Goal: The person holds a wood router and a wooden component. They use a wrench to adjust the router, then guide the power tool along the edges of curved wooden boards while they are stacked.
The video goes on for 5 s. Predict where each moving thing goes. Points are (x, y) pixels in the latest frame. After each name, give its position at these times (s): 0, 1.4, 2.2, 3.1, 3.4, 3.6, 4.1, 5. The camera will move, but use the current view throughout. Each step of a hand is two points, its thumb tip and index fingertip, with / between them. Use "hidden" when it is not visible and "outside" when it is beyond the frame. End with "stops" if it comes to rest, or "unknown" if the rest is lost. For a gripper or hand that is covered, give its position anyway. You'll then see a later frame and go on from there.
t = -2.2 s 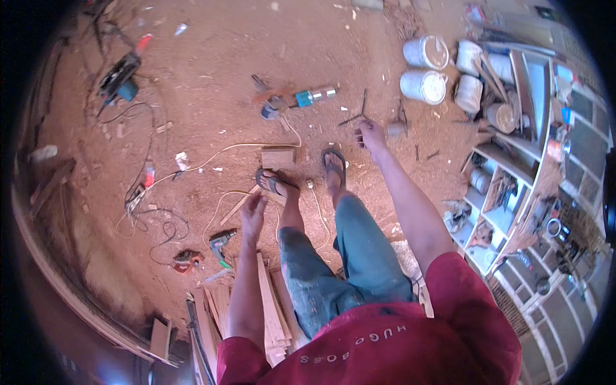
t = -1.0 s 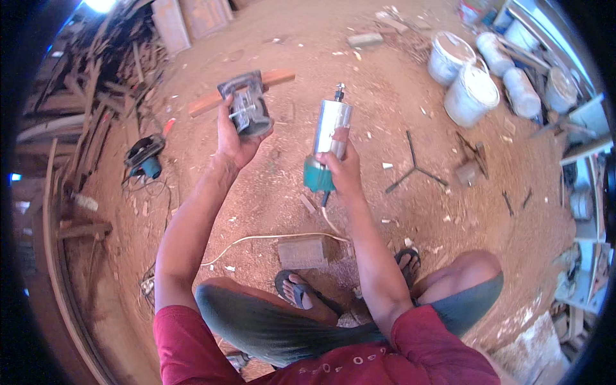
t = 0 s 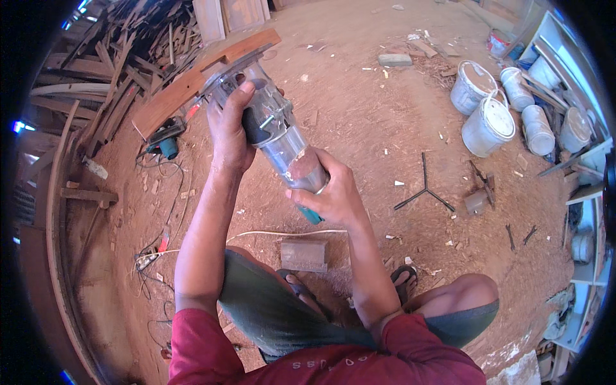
teal and silver router motor: (296, 167) (280, 184) (283, 208) (269, 228) (262, 232) (261, 231) (268, 223) (271, 217)
router base with wooden fence: (241, 91) (253, 109) (263, 118) (253, 127) (237, 131) (243, 136) (252, 132) (253, 120)
left hand: (245, 82)/(261, 78) (258, 107)/(273, 94) (235, 142)/(300, 103) (252, 155)/(273, 108) (224, 179)/(268, 113) (228, 188)/(272, 126) (243, 174)/(280, 113) (236, 147)/(271, 104)
right hand: (289, 194)/(304, 153) (269, 208)/(276, 174) (295, 236)/(268, 190) (267, 251)/(263, 201) (262, 253)/(256, 204) (263, 251)/(252, 210) (268, 241)/(261, 197) (261, 234)/(267, 185)

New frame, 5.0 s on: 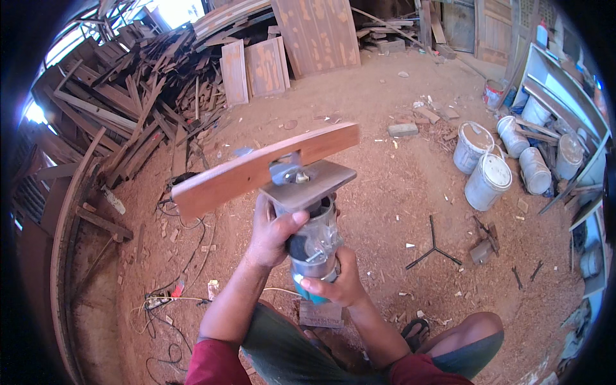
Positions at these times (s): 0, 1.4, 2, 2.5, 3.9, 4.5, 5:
teal and silver router motor: (314, 267) (334, 245) (337, 245) (337, 247) (313, 268) (308, 274) (326, 260)
router base with wooden fence: (302, 193) (312, 179) (315, 178) (309, 181) (302, 200) (280, 205) (301, 193)
left hand: (301, 212)/(314, 181) (316, 208)/(292, 171) (314, 214)/(307, 186) (311, 218)/(281, 171) (306, 224)/(324, 198) (272, 238)/(318, 200) (324, 220)/(318, 184)
right hand: (303, 281)/(306, 244) (318, 243)/(354, 212) (321, 243)/(362, 213) (321, 244)/(359, 214) (300, 282)/(303, 248) (290, 284)/(300, 246) (307, 267)/(322, 232)

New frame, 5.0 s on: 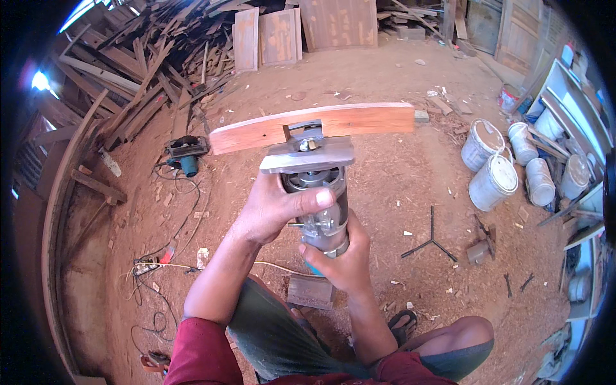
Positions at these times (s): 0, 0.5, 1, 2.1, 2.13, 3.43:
teal and silver router motor: (325, 240) (332, 226) (321, 231) (316, 228) stops
left hand: (333, 195)/(327, 154) (339, 179)/(326, 155) (342, 182)/(328, 165) (331, 182)/(323, 169) stops
right hand: (304, 245)/(324, 208) (308, 228)/(343, 197) (301, 232)/(328, 214) stops

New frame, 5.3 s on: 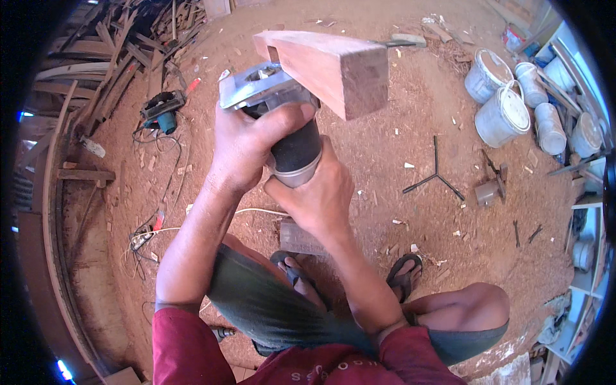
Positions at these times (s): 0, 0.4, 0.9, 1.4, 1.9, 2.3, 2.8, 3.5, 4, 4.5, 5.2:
left hand: (307, 111)/(298, 90) (303, 113)/(294, 92) (301, 116)/(292, 93) (303, 118)/(296, 89) (305, 117)/(295, 91) (306, 117)/(297, 93) (309, 118)/(300, 99) (313, 123)/(303, 102) (312, 122)/(303, 101) (312, 109)/(305, 95) (312, 108)/(308, 98)

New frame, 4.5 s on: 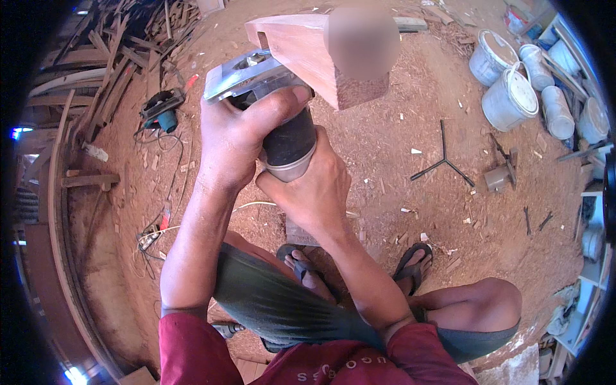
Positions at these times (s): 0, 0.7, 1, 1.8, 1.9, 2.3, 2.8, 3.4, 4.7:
teal and silver router motor: (290, 166) (289, 167) (290, 166) (294, 160) (298, 153) (292, 118) (276, 108) (232, 130) (238, 141)
router base with wooden fence: (256, 79) (257, 79) (260, 80) (291, 54) (300, 31) (290, 29) (264, 14) (214, 29) (237, 51)
black Y-shaped socket wrench: (445, 160) (445, 160) (445, 160) (445, 160) (445, 160) (445, 160) (441, 160) (444, 89) (345, 87)
left hand: (301, 94)/(294, 80) (302, 94)/(298, 84) (300, 92)/(298, 82) (237, 113)/(273, 66) (224, 117)/(294, 76) (263, 67)/(311, 77) (223, 49)/(295, 55) (207, 68)/(251, 82) (217, 81)/(263, 93)
right hand: (266, 172)/(301, 140) (268, 174)/(302, 139) (269, 172)/(302, 141) (273, 177)/(293, 135) (276, 177)/(282, 134) (422, 123)/(422, 118) (442, 166)/(444, 159) (436, 94)/(431, 79) (358, 100)/(347, 90)

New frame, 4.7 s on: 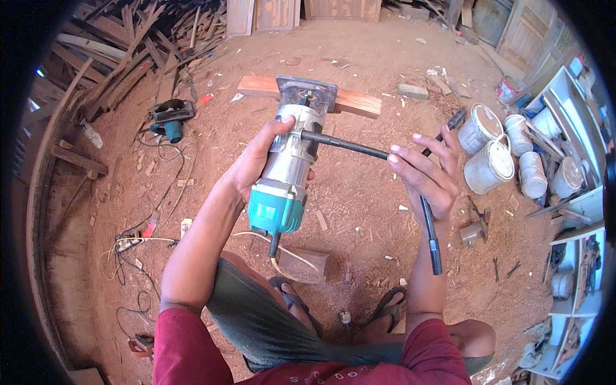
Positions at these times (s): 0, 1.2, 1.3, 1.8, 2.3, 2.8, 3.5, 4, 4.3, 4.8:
teal and silver router motor: (286, 173) (285, 168) (287, 168) (282, 167) (284, 167) (293, 168) (303, 179) (304, 182) (300, 177) (295, 178)
router base with wooden fence: (306, 97) (303, 100) (308, 100) (304, 99) (298, 88) (304, 92) (324, 104) (322, 107) (313, 94) (311, 96)
black Y-shaped socket wrench: (409, 162) (403, 163) (408, 163) (405, 170) (396, 154) (420, 157) (432, 173) (429, 171) (409, 160) (392, 162)
left hand: (287, 117)/(313, 139) (286, 119)/(309, 139) (291, 119)/(310, 141) (286, 118)/(308, 140) (290, 123)/(299, 138) (293, 124)/(309, 142) (303, 123)/(330, 144) (310, 133)/(325, 152) (315, 138)/(311, 142) (317, 147)/(305, 135)
right hand: (393, 165)/(392, 158) (403, 171)/(406, 137) (401, 167)/(408, 139) (381, 170)/(393, 148) (396, 144)/(386, 170) (414, 142)/(407, 153) (418, 159)/(426, 163) (424, 155)/(429, 158) (406, 147)/(406, 144) (386, 150)/(381, 154)

